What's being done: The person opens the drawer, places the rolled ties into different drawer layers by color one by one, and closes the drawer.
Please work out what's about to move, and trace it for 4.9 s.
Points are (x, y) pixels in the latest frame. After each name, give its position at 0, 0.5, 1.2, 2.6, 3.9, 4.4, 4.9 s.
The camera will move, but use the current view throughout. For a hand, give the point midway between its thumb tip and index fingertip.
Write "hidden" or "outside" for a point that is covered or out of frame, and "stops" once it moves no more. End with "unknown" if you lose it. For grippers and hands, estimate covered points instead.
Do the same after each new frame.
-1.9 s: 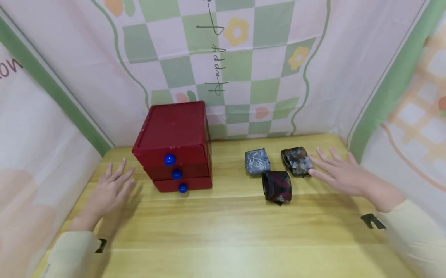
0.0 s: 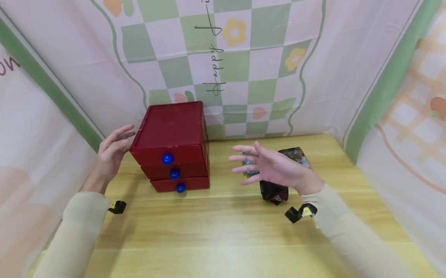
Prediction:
left hand: (140, 133) (144, 130) (151, 128) (150, 137) stops
right hand: (252, 148) (221, 155) (178, 166) (169, 162) (168, 164) (167, 165) (166, 168)

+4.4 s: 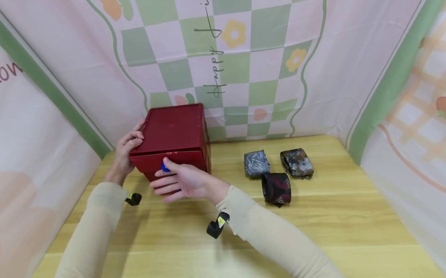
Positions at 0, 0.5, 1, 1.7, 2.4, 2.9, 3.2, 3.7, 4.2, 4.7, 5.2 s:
red plastic drawer with blue knob: (167, 161) (167, 164) (167, 164) (166, 166) (167, 166) (166, 170) (164, 173) (163, 177) (164, 180) (164, 182) (164, 183)
right hand: (167, 167) (167, 171) (167, 171) (165, 177) (166, 178) (165, 185) (164, 191) (162, 200) (162, 208) (161, 214) (161, 218)

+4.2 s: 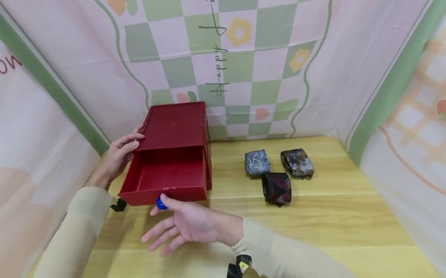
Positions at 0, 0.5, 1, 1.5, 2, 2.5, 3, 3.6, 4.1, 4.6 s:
right hand: (164, 206) (163, 212) (163, 216) (163, 216) (173, 238) (211, 236) (248, 194) (282, 172) (284, 175) (283, 178)

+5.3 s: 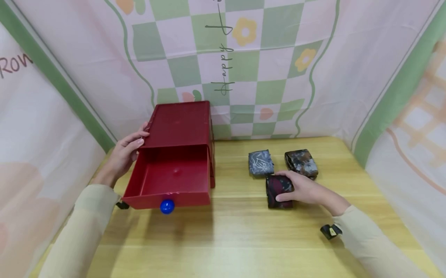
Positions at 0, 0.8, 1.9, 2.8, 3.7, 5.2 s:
rolled burgundy and black tie: (279, 192) (278, 192) (277, 194) (276, 189) (267, 174) (233, 150)
right hand: (284, 185) (284, 185) (282, 189) (281, 184) (274, 169) (236, 139)

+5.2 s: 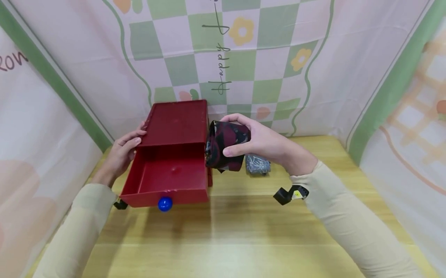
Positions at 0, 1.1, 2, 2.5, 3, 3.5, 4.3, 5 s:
rolled burgundy and black tie: (227, 146) (193, 142) (173, 157) (171, 166) (171, 173) (175, 175) (178, 178) (179, 181)
right hand: (232, 138) (199, 127) (173, 142) (168, 157) (166, 168) (174, 166) (178, 168) (178, 168)

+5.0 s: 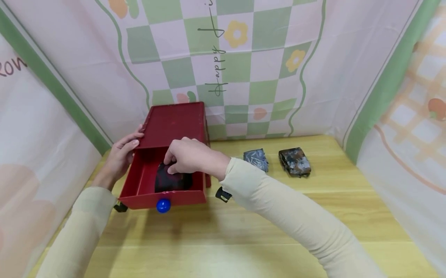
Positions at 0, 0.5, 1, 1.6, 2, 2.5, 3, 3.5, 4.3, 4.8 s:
right hand: (176, 168) (176, 164) (169, 178) (162, 226) (162, 219) (161, 215) (160, 214) (160, 214) (160, 207) (159, 202)

